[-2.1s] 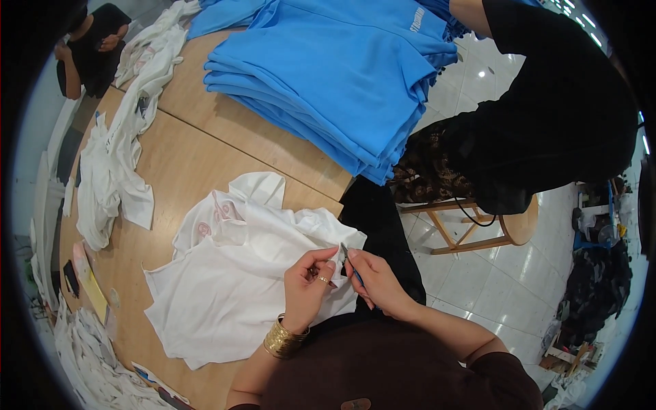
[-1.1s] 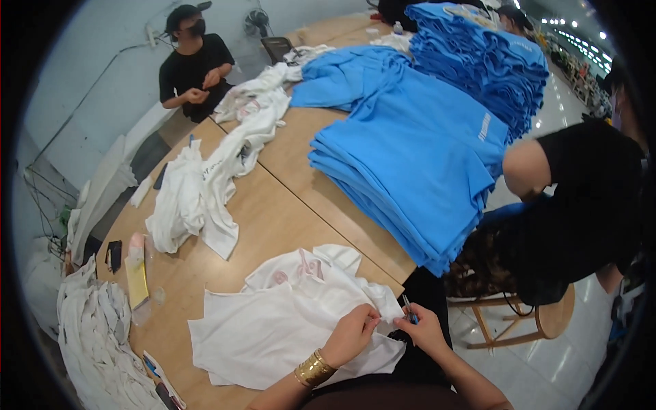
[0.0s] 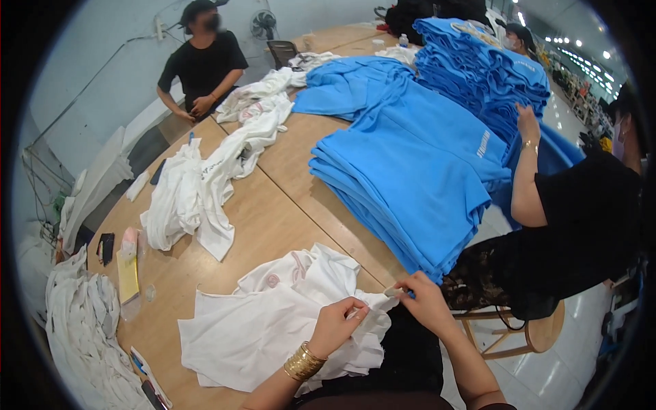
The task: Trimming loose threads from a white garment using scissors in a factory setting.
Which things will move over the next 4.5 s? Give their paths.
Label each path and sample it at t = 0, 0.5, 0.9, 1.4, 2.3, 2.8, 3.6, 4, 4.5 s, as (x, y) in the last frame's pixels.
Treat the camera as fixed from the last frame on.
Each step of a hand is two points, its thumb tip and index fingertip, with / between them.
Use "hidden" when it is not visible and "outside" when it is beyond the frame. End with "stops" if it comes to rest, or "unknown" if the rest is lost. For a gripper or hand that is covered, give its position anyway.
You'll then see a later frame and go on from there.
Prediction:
blue-handled thread scissors: (402, 292) (396, 323) (391, 325) (387, 337) (388, 328) (387, 336) (391, 343) stops
left hand: (365, 311)/(363, 311) (363, 318)/(358, 319) (365, 312)/(363, 312) (366, 319)/(364, 316) (375, 323)/(376, 315) (373, 325)/(377, 316) (370, 327)/(372, 321) (372, 328)/(376, 321) (373, 331)/(376, 324)
right hand: (396, 296)/(398, 289) (382, 329)/(386, 323) (393, 317)/(372, 326) (390, 322)/(369, 331) (394, 327)/(379, 331) (391, 331)/(379, 343) (395, 331)/(380, 346) (394, 330)/(381, 346) (399, 333)/(385, 350)

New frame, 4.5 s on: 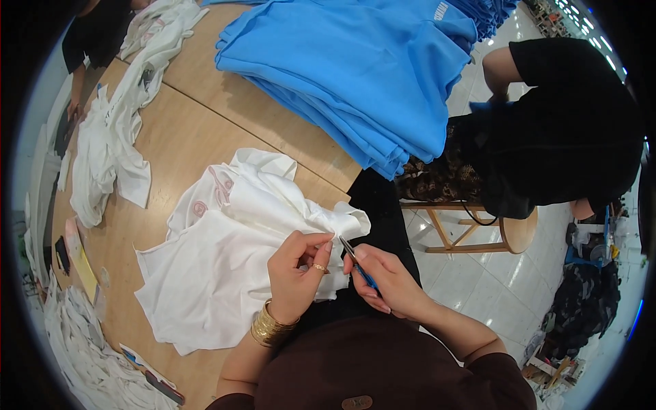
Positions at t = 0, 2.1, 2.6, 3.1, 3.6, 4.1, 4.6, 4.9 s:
blue-handled thread scissors: (359, 266) (359, 267) (367, 241) (371, 227) (359, 267) stops
right hand: (361, 249)/(348, 272) (360, 250)/(347, 270) (349, 239)/(355, 234) (352, 234)/(361, 222) (363, 245)/(346, 274) (364, 246)/(347, 273) (360, 249)/(347, 269) (359, 248)/(348, 271)

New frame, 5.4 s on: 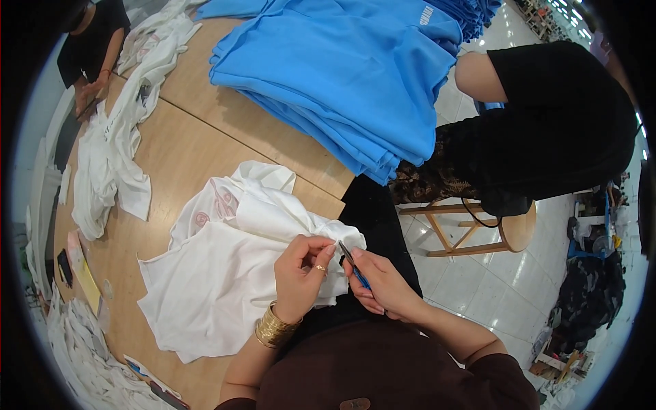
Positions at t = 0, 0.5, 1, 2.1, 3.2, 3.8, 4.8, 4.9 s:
blue-handled thread scissors: (356, 270) (364, 264) (358, 270) (358, 271) (353, 272) (348, 267) (350, 247) (352, 243)
left hand: (332, 249)/(330, 244) (332, 252)/(332, 248) (330, 251)/(331, 246) (331, 252)/(331, 247) (326, 251)/(328, 247) (325, 252)/(328, 248) (309, 261)/(306, 256) (310, 259)/(306, 254)
right hand: (357, 250)/(348, 276) (365, 244)/(355, 269) (361, 251)/(350, 278) (360, 252)/(350, 280) (353, 254)/(345, 280) (349, 254)/(346, 277) (337, 260)/(338, 240) (334, 256)/(339, 234)

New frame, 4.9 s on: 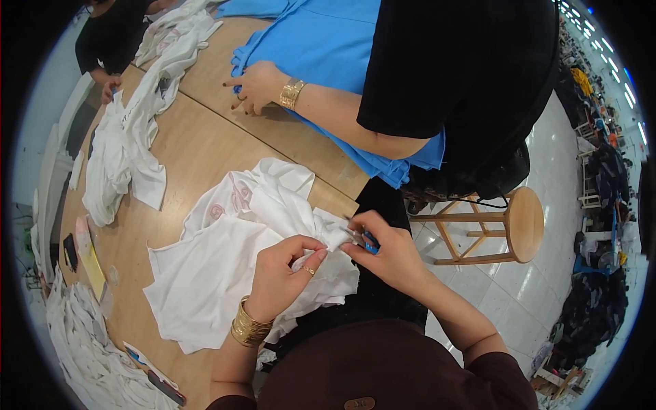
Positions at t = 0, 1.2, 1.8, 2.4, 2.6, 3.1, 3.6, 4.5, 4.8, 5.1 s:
blue-handled thread scissors: (364, 242) (365, 275) (360, 269) (365, 273) (366, 272) (367, 271) (360, 267) (370, 251) (383, 241) (379, 245)
left hand: (322, 255)/(319, 250) (340, 255)/(338, 249) (346, 253)/(344, 247) (343, 253)/(343, 246) (344, 254)/(343, 247) (344, 256)/(344, 248) (338, 252)/(340, 247) (337, 257)/(338, 253) (325, 263)/(324, 259) (330, 258)/(326, 251)
right hand: (346, 254)/(352, 232) (367, 254)/(353, 283) (363, 255)/(354, 275) (371, 255)/(359, 279) (371, 255)/(360, 280) (369, 255)/(359, 279) (365, 256)/(360, 280) (351, 255)/(355, 249) (364, 250)/(371, 242) (359, 256)/(373, 250)

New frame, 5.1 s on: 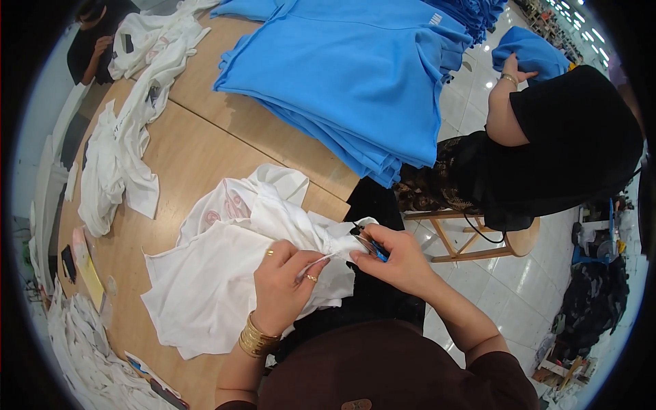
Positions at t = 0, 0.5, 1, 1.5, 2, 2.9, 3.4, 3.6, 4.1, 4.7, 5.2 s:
blue-handled thread scissors: (371, 246) (378, 236) (359, 279) (361, 276) (354, 264) (369, 257) (361, 264) (357, 264) (356, 263) (371, 266) (365, 271)
left hand: (323, 261)/(318, 254) (329, 267)/(329, 261) (330, 263)/(331, 258) (338, 263)/(336, 255) (337, 263)/(337, 256) (333, 261)/(331, 256) (338, 262)/(336, 256) (340, 262)/(338, 256) (343, 262)/(341, 256) stops
right hand: (351, 258)/(366, 251) (356, 248)/(367, 231) (361, 265)/(349, 287) (364, 259)/(348, 283) (355, 258)/(352, 268) (349, 258)/(355, 248) (371, 256)/(358, 272) (367, 263)/(355, 284) (366, 263)/(352, 282) (376, 247)/(362, 272) (370, 264)/(363, 288)

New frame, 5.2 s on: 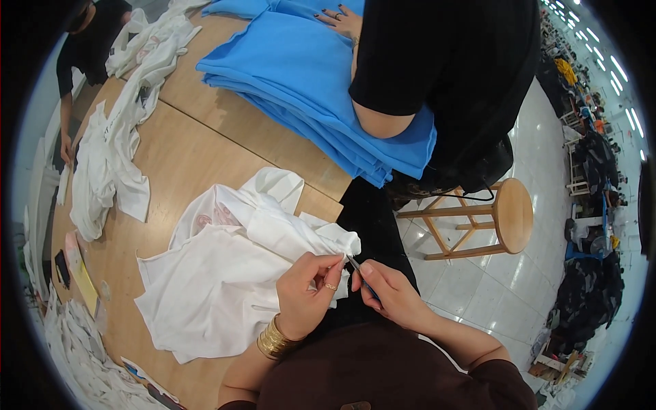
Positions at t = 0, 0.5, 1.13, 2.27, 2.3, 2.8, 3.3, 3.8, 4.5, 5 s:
white garment with pink print: (287, 230) (290, 231) (288, 228) (260, 250) (261, 251) (252, 248) (248, 246) (252, 243) (259, 238) (263, 238)
blue-handled thread scissors: (360, 273) (378, 260) (368, 253) (352, 299) (358, 284) (319, 266) (331, 263) (334, 262) (332, 273) (343, 254)
left hand: (338, 266)/(339, 258) (345, 270)/(345, 264) (326, 267)/(324, 262) (205, 283)/(202, 278) (205, 286)/(201, 281) (295, 278)/(285, 267) (287, 279)/(285, 278) (299, 279)/(296, 277) (309, 275)/(298, 271) (319, 280)/(307, 277)
right hand: (365, 265)/(358, 289) (377, 247)/(366, 268) (348, 255)/(354, 249) (342, 301)/(323, 298) (342, 287)/(324, 282) (305, 276)/(301, 265) (302, 272)/(303, 262) (311, 269)/(308, 257) (342, 269)/(331, 286) (348, 256)/(343, 271)

